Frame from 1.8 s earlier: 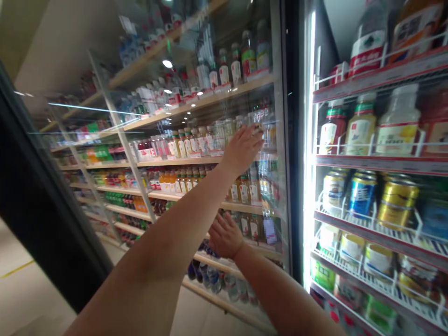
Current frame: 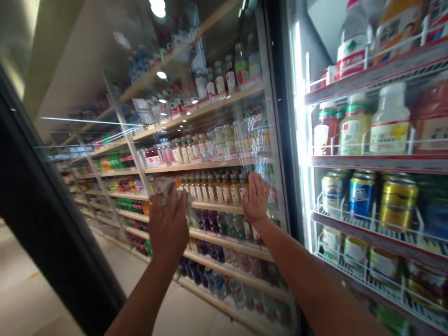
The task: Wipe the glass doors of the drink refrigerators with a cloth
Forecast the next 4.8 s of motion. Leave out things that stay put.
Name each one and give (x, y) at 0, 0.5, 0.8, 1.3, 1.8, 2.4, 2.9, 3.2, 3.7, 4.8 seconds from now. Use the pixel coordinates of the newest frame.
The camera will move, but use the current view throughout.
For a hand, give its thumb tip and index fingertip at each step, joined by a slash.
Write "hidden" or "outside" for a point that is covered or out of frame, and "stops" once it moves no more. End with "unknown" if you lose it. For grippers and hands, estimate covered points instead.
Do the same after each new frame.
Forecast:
small whitish cloth: (167, 190) (166, 223) (149, 232) (188, 222) (185, 240) (160, 231) (188, 168) (151, 202) (160, 161) (162, 191)
black-framed glass refrigerator door: (161, 168) (171, 181) (176, 191) (173, 198) (179, 197) (189, 194) (193, 199) (195, 202) (197, 195) (198, 198)
left hand: (184, 215)/(192, 194) (182, 239)/(182, 221) (171, 244)/(170, 227) (195, 238)/(198, 220) (194, 257)/(190, 250) (148, 282)/(118, 279) (151, 278)/(123, 274) (151, 278)/(123, 274) (150, 279)/(123, 273) (150, 282)/(123, 277)
right hand: (246, 192)/(250, 174) (246, 193)/(250, 175) (247, 194)/(251, 176) (250, 196)/(253, 177) (223, 238)/(211, 224) (176, 241)/(165, 235) (187, 205)/(170, 188) (173, 214)/(146, 206) (172, 187)/(150, 172) (181, 191)/(164, 187)

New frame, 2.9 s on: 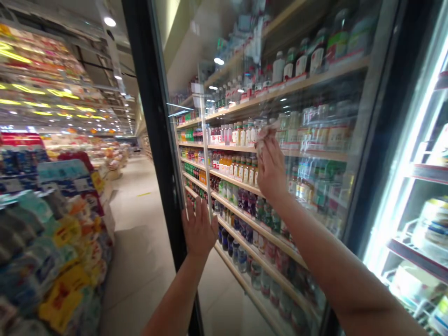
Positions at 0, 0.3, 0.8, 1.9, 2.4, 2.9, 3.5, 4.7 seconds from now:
small whitish cloth: (265, 136) (231, 157) (247, 125) (241, 151) (255, 133) (287, 107) (281, 124) (279, 83)
right hand: (255, 169)/(248, 149) (242, 172)/(228, 159) (249, 149)/(238, 132) (254, 155)/(242, 148) (270, 149)/(256, 133) (286, 134)/(276, 116) (284, 137)/(272, 127) (275, 106)/(267, 89)

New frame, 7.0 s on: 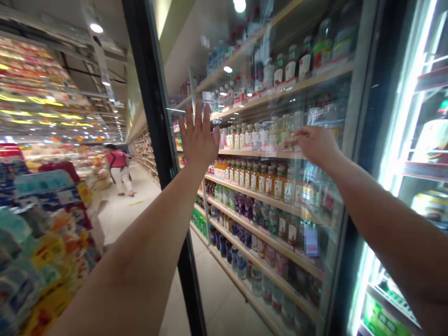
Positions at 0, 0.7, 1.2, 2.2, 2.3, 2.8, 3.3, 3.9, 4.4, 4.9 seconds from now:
small whitish cloth: (293, 142) (264, 159) (257, 176) (308, 96) (314, 87) (289, 71) (289, 87) (290, 106) (270, 109) (253, 166)
black-framed glass refrigerator door: (253, 168) (253, 168) (252, 162) (247, 156) (247, 155) (250, 159) stops
right hand: (295, 141)/(289, 144) (266, 174)/(259, 161) (266, 185)/(255, 174) unknown

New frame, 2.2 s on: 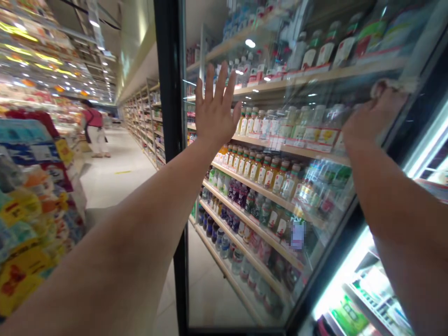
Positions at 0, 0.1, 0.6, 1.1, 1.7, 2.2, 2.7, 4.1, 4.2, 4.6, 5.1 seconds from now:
small whitish cloth: (352, 87) (362, 77) (342, 49) (337, 71) (331, 94) (305, 93) (268, 156) (366, 100) (375, 95) (248, 184) hidden
black-framed glass refrigerator door: (267, 145) (268, 144) (271, 148) (271, 146) (271, 149) (269, 148) (269, 149) (269, 147) (269, 148) (272, 153) (269, 150)
left hand: (246, 106)/(236, 73) (246, 105)/(236, 73) (249, 104)/(235, 74) (246, 105)/(239, 72) (249, 111)/(238, 72) (248, 106)/(240, 71) (246, 106)/(235, 75) (249, 108)/(241, 70) (247, 107)/(239, 72) (253, 110)/(237, 74) (251, 114)/(240, 77)

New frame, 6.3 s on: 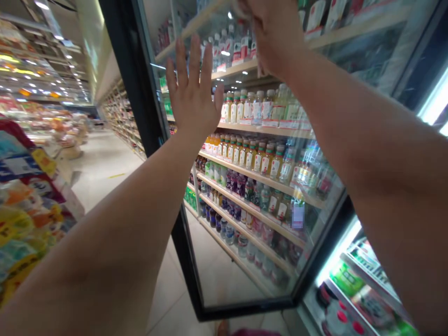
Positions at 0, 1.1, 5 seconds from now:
small whitish cloth: (242, 11) (334, 32) (243, 46)
right hand: (245, 10)/(229, 2) (329, 45)/(329, 25) (245, 53)/(230, 35)

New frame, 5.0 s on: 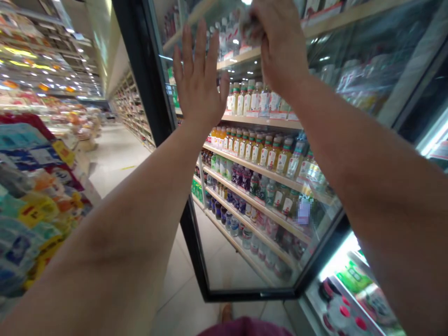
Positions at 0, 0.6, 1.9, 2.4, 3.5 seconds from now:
small whitish cloth: (252, 26) (272, 6) outside (237, 122) (231, 166)
black-framed glass refrigerator door: (262, 117) (263, 122) (269, 126) (263, 130) (268, 132)
left hand: (225, 80)/(217, 34) (228, 78)/(215, 35) (226, 75)/(216, 35) (233, 73)/(216, 32) (234, 73)/(218, 36)
right hand: (254, 35)/(237, 14) (271, 37)/(255, 20) outside (246, 135)/(226, 124) (244, 172)/(228, 174)

